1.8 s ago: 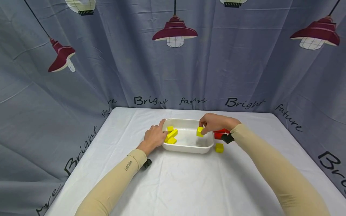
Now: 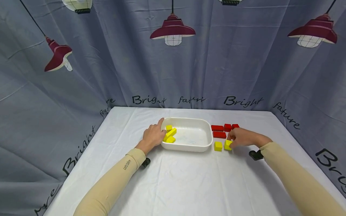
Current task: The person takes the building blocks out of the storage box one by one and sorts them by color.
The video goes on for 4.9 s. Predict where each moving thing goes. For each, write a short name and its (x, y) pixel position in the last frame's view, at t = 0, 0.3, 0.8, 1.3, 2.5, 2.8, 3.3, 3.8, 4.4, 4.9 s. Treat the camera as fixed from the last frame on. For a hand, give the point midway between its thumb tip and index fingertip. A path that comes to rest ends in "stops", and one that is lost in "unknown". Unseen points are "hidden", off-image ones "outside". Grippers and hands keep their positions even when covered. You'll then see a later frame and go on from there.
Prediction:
right hand: (233, 146) (231, 147) (231, 147) (223, 137) (191, 130) (188, 130) (182, 130) (180, 131) (181, 132) (184, 130)

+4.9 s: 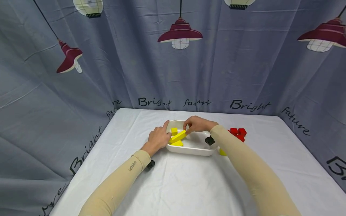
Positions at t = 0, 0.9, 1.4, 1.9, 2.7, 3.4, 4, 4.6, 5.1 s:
long yellow bar block: (178, 137) (193, 131) (205, 129) (217, 130) (237, 138) (249, 145) (252, 151) stops
right hand: (189, 133) (205, 128) (218, 126) (230, 128) (251, 136) (263, 143) (266, 150) (263, 153) (260, 150)

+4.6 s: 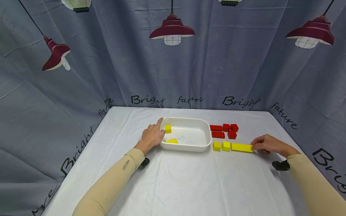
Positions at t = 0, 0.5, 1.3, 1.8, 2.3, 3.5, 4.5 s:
right hand: (254, 148) (251, 145) (239, 136) (224, 132) (209, 130) (186, 134) (179, 141)

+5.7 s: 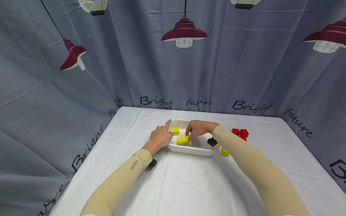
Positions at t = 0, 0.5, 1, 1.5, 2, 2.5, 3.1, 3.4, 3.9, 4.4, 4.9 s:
short yellow rectangular block: (183, 140) (192, 136) (204, 136) (214, 142) (224, 149) (231, 156) (231, 160) stops
right hand: (192, 140) (201, 135) (213, 136) (224, 143) (234, 150) (240, 157) (239, 160) (239, 160) (239, 159) (231, 151) (216, 142)

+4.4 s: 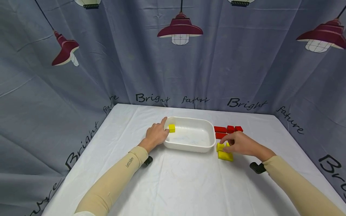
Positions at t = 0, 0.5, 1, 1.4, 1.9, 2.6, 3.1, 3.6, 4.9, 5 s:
yellow cube block: (172, 128) (172, 128) (172, 128) (172, 128) (172, 128) (172, 128) (172, 128) (172, 129) (192, 128) (195, 129)
right hand: (226, 148) (212, 139) (199, 132) (191, 128) (184, 128) (179, 128) (178, 128) (179, 129) (198, 129) (200, 129)

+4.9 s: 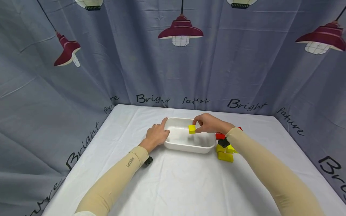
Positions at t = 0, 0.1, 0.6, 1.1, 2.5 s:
yellow cube block: (192, 129) (195, 130) (206, 133) (218, 140) (240, 156)
right hand: (198, 130) (201, 130) (213, 133) (225, 140) (247, 157)

